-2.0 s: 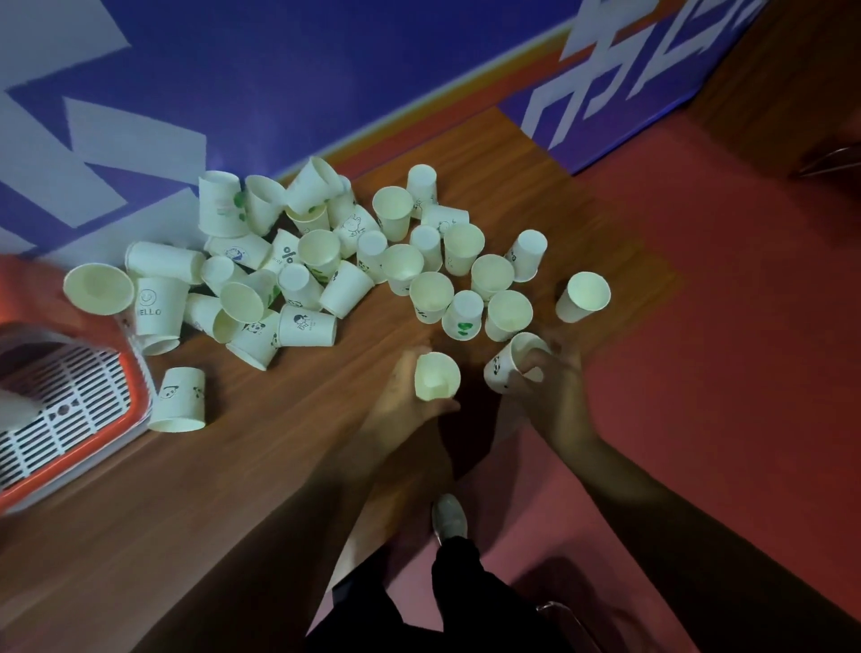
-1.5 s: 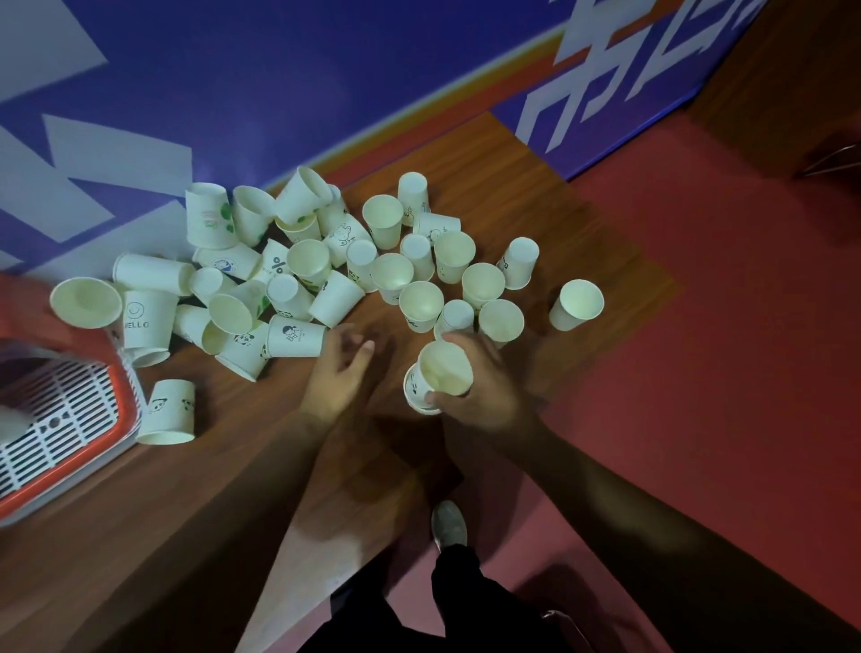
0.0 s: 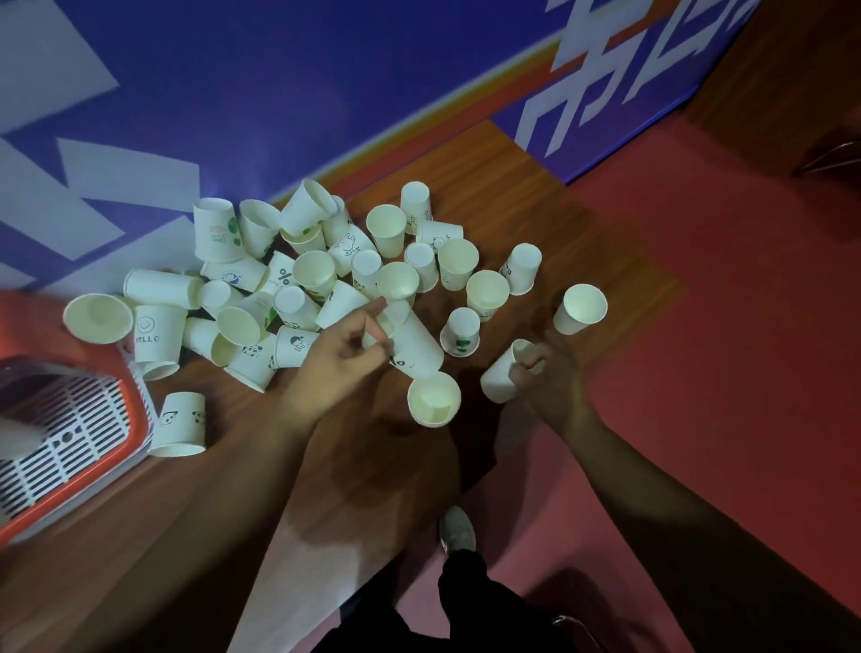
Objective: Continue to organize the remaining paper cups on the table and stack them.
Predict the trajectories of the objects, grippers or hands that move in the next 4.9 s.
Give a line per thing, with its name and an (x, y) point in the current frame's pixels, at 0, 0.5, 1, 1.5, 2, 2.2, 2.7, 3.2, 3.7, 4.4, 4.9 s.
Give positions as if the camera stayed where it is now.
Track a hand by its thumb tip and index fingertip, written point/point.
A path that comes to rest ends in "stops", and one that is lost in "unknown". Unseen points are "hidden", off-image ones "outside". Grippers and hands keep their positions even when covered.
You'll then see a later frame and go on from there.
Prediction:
white paper cup: (408, 339) (427, 397) hidden hidden hidden hidden hidden hidden hidden hidden hidden
white paper cup: (509, 372) (492, 354) (434, 392) hidden hidden hidden hidden hidden hidden hidden hidden
paper cup with green circles: (460, 331) (460, 331) (460, 331) (460, 331) (454, 343) (457, 344) (439, 315) (378, 342) (415, 382) hidden hidden
paper cup with cartoon figure: (340, 304) (340, 304) (340, 304) (340, 304) (347, 303) (350, 307) (337, 280) (334, 259) (320, 320) (397, 382) (423, 406)
left hand: (393, 347)/(386, 350) (438, 420)/(429, 373) (370, 398)/(376, 380) (363, 337)/(339, 311) (357, 329)/(325, 310) (350, 330)/(325, 318) (343, 301)/(325, 292) (332, 288)/(334, 279) (321, 354)/(323, 337) (388, 425)/(385, 378) (294, 377)/(268, 352)
right hand: (517, 371)/(531, 378) (497, 346)/(518, 324) (419, 410)/(438, 348) (435, 365)/(456, 325) (473, 372)/(472, 351) (467, 352)/(468, 347) (460, 310)/(465, 281) (354, 349)/(370, 305) (402, 413)/(419, 336) (396, 367)/(402, 343) (413, 442)/(427, 373)

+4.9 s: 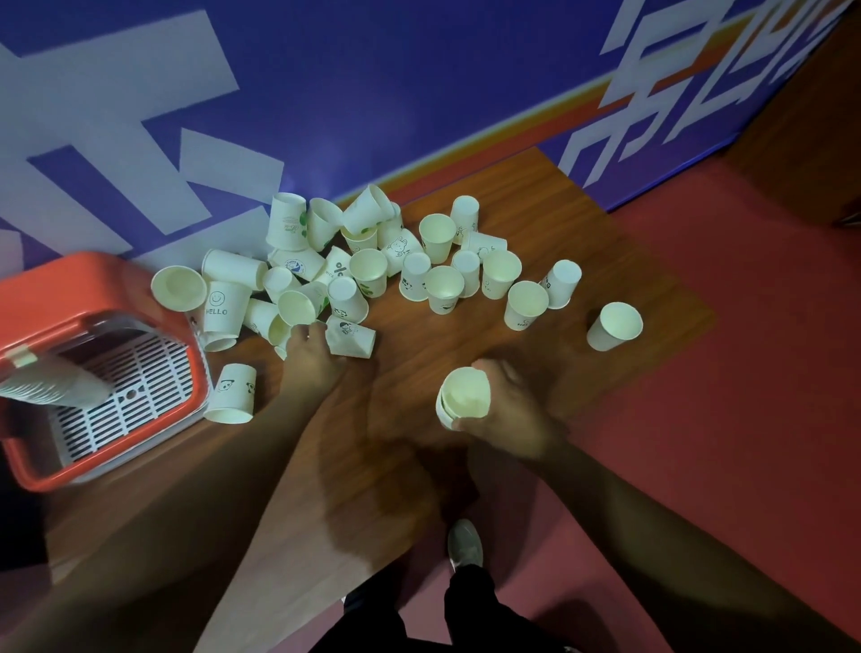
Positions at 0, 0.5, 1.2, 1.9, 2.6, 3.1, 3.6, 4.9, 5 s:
paper cup with cartoon girl: (350, 339) (359, 337) (445, 346) (478, 366) hidden hidden hidden hidden hidden
white paper cup: (525, 304) (525, 304) (524, 304) (501, 312) (476, 363) hidden hidden hidden hidden
white paper cup: (615, 326) (615, 326) (615, 326) (615, 326) (615, 326) (605, 320) (585, 333) (471, 363) (478, 361)
paper cup with blue logo: (444, 288) (444, 288) (444, 288) (444, 288) (444, 288) (444, 287) (440, 295) (432, 326) (449, 332)
left hand: (344, 359)/(323, 334) (343, 346)/(333, 344) (442, 358)/(424, 339) (496, 387)/(476, 345) (443, 378)/(448, 352) (454, 303)/(448, 289) (445, 305)/(439, 304) (435, 334)/(422, 341) (457, 342)/(437, 340)
right hand: (453, 426)/(471, 365) (476, 380)/(499, 342) (522, 330)/(523, 311) (514, 318)/(525, 309) (478, 390)/(469, 331) (595, 328)/(609, 319) (604, 336)/(603, 335) (479, 379)/(483, 340) (485, 377)/(490, 332)

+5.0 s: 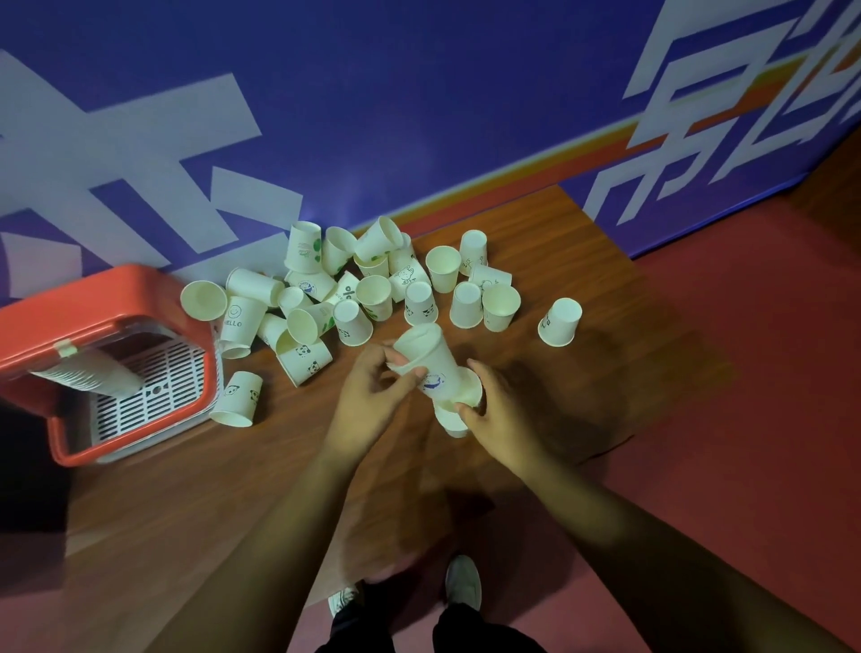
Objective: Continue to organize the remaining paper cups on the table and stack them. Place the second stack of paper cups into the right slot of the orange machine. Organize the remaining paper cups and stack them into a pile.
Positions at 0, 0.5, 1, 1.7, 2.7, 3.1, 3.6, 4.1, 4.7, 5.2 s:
first stack of nested paper cups: (456, 409) (458, 412) (465, 409) (286, 397) (155, 371) (168, 367) (173, 352) (162, 352) stops
paper cup with blue logo: (428, 361) (447, 376) (463, 403) hidden hidden hidden hidden hidden hidden hidden
paper cup with panda print: (304, 358) (304, 358) (304, 358) (304, 358) (304, 358) (304, 358) (304, 358) (304, 358) (301, 362) (302, 382)
left hand: (421, 370)/(404, 367) (446, 396)/(434, 349) (458, 428)/(455, 374) (235, 379)/(249, 357) (123, 391)/(116, 362) (132, 380)/(128, 363) (141, 363)/(139, 358) (136, 365)/(134, 361) (261, 373)/(264, 372) (295, 376)/(302, 393)
right hand: (456, 408)/(468, 364) (463, 424)/(470, 378) (475, 390)/(468, 381) (276, 381)/(274, 364) (137, 377)/(136, 356) (150, 374)/(156, 354) (162, 356)/(167, 348) (154, 365)/(161, 354) (302, 360)/(311, 344) (323, 386)/(322, 379)

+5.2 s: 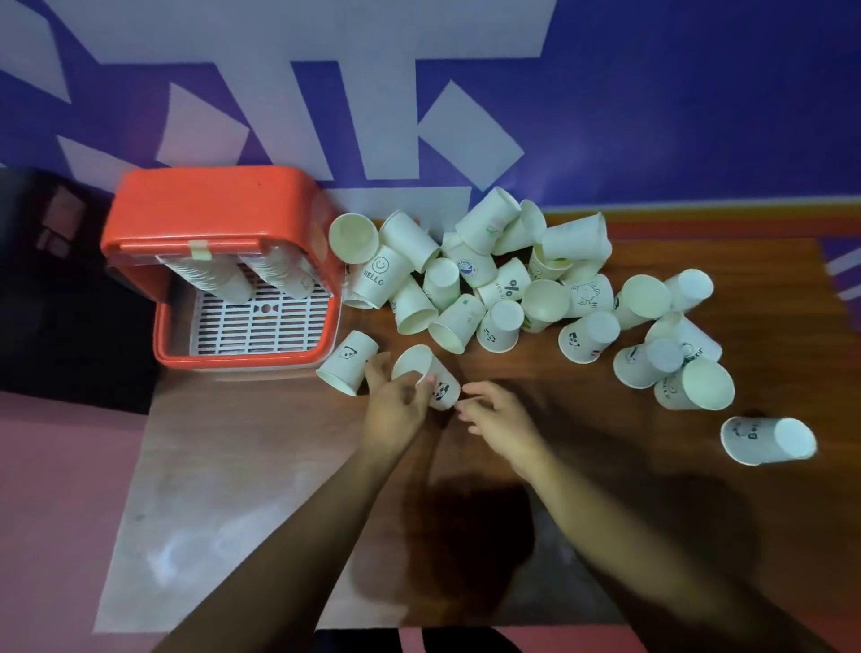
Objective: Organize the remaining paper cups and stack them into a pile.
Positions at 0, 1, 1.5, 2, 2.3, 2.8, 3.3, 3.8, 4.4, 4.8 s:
paper cup with panda print: (426, 377) (431, 420) (431, 420) (431, 420) hidden hidden hidden hidden hidden hidden
paper cup with panda faces: (347, 362) (349, 361) (363, 370) (401, 394) (428, 418) hidden hidden hidden hidden hidden
paper cup with black cartoon print: (500, 326) (500, 326) (503, 359) (482, 371) (489, 383) (441, 389) (430, 432) hidden hidden hidden
paper cup with bright green marks: (543, 304) (543, 304) (543, 304) (543, 304) (543, 304) (543, 304) (539, 306) (542, 308) (541, 349) (479, 386)
paper cup with green leaves: (457, 323) (457, 323) (457, 323) (457, 323) (457, 323) (457, 323) (457, 323) (457, 323) (469, 322) (425, 327)
left hand: (430, 378)/(428, 397) (351, 387)/(319, 359) (362, 394)/(337, 366) (405, 400)/(391, 361) (437, 445)/(430, 385) (433, 409)/(425, 351) (437, 471)/(440, 397) (430, 387)/(413, 353) (473, 343)/(449, 314) (425, 338)/(405, 324)
right hand: (461, 408)/(457, 392) (507, 350)/(507, 324) (512, 369)/(517, 366) (508, 371)/(511, 354) (518, 385)/(523, 371) (481, 388)/(473, 381) (535, 334)/(545, 305) (543, 343)/(546, 330) (547, 371)/(553, 369) (487, 406)/(494, 393)

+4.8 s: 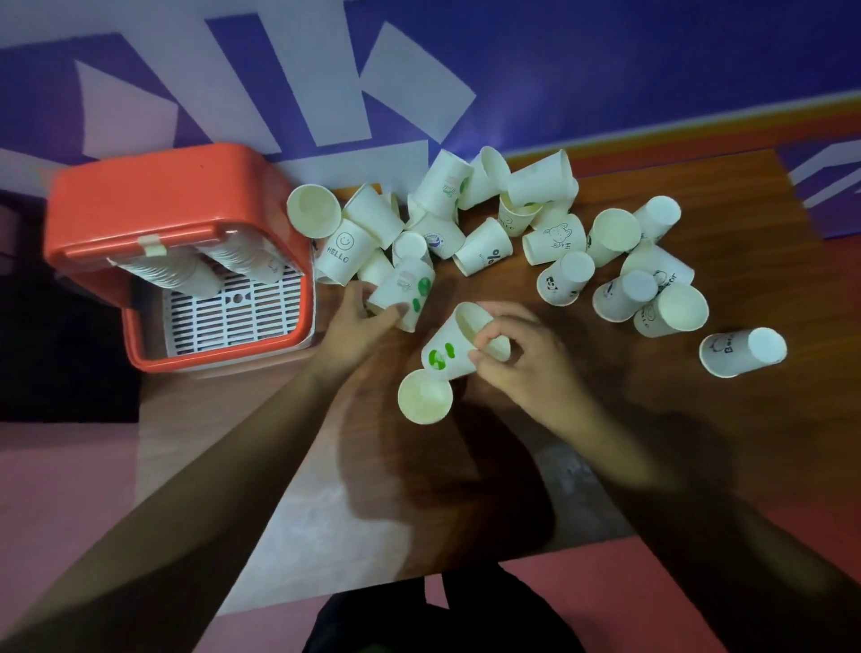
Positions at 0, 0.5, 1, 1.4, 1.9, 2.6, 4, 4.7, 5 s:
paper cup with bright green marks: (464, 342) (422, 400) hidden hidden hidden hidden hidden hidden hidden
paper cup with green leaves: (402, 292) (349, 347) (425, 404) hidden hidden hidden hidden hidden hidden
paper cup with HELLO smiley: (344, 252) (344, 252) (344, 252) (344, 252) (352, 245) (359, 283) (364, 344) (353, 355) (411, 371)
white paper cup: (375, 269) (375, 269) (375, 269) (375, 269) (375, 269) (375, 269) (437, 363) (431, 386) hidden
paper cup with small dark drawing: (410, 250) (410, 250) (410, 250) (410, 250) (410, 250) (423, 315) hidden (459, 363) (459, 363)
paper cup with percent sign: (483, 248) (483, 248) (483, 248) (483, 248) (483, 248) (486, 256) (509, 407) stops
left hand: (403, 303)/(381, 292) (339, 353)/(320, 348) (440, 434)/(426, 376) (437, 387)/(411, 341) (353, 263)/(327, 235) (358, 300)/(341, 272) (380, 356)/(351, 303) (372, 381)/(317, 311) (425, 410)/(396, 337)
right hand: (473, 359)/(478, 346) (416, 435)/(420, 368) (487, 421)/(502, 373) (514, 360)/(526, 332) (424, 267)/(441, 244) (414, 300)/(413, 286) (433, 380)/(438, 315) (431, 427)/(438, 350) (469, 411)/(485, 355)

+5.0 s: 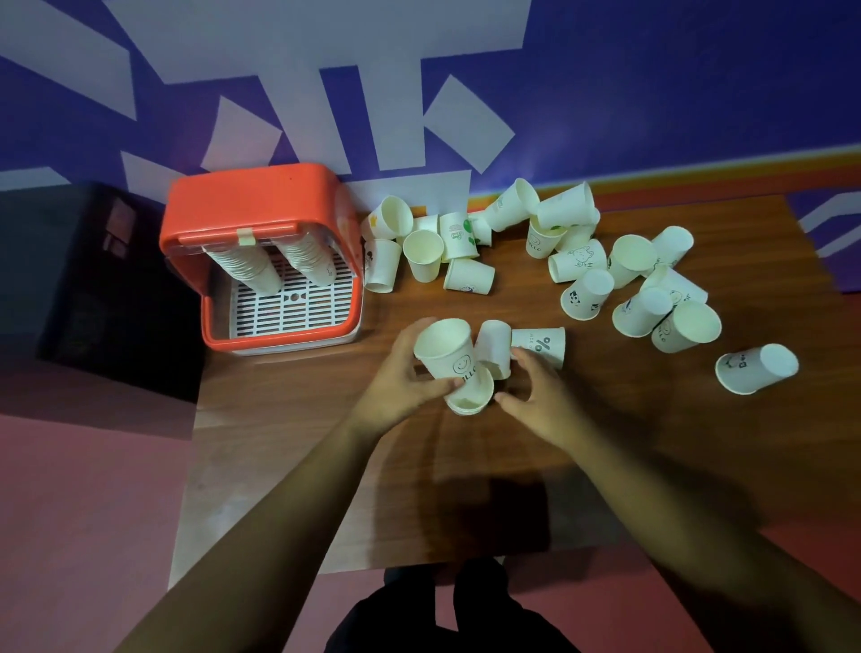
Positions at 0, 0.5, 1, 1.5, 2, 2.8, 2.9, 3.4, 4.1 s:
paper cup with HELLO smiley: (448, 354) (476, 394) hidden hidden hidden hidden hidden hidden hidden
paper cup with small dark drawing: (492, 349) (492, 349) (474, 337) (466, 336) (426, 348) (366, 430) (367, 434) (359, 425) (392, 409)
paper cup with percent sign: (540, 346) (543, 339) (564, 332) (540, 355) (491, 416) (487, 404) (486, 405) (495, 404) (495, 404)
short stack of nested paper cups: (470, 392) (470, 392) (470, 392) (470, 392) (470, 392) (470, 392) (470, 392) (442, 472) (445, 433)
left hand: (460, 382)/(437, 321) (486, 423)/(479, 363) (473, 349)/(451, 333) (469, 350)/(438, 336) (431, 365)/(400, 352) (373, 444)/(345, 422) (381, 444)/(349, 420) (371, 435)/(346, 408) (417, 424)/(407, 382)
right hand: (497, 395)/(513, 348) (546, 347)/(565, 340) (567, 347)/(572, 350) (519, 383)/(525, 344) (477, 444)/(473, 395) (478, 424)/(492, 376) (477, 422)/(494, 372) (469, 467)/(428, 435) (454, 469)/(455, 437)

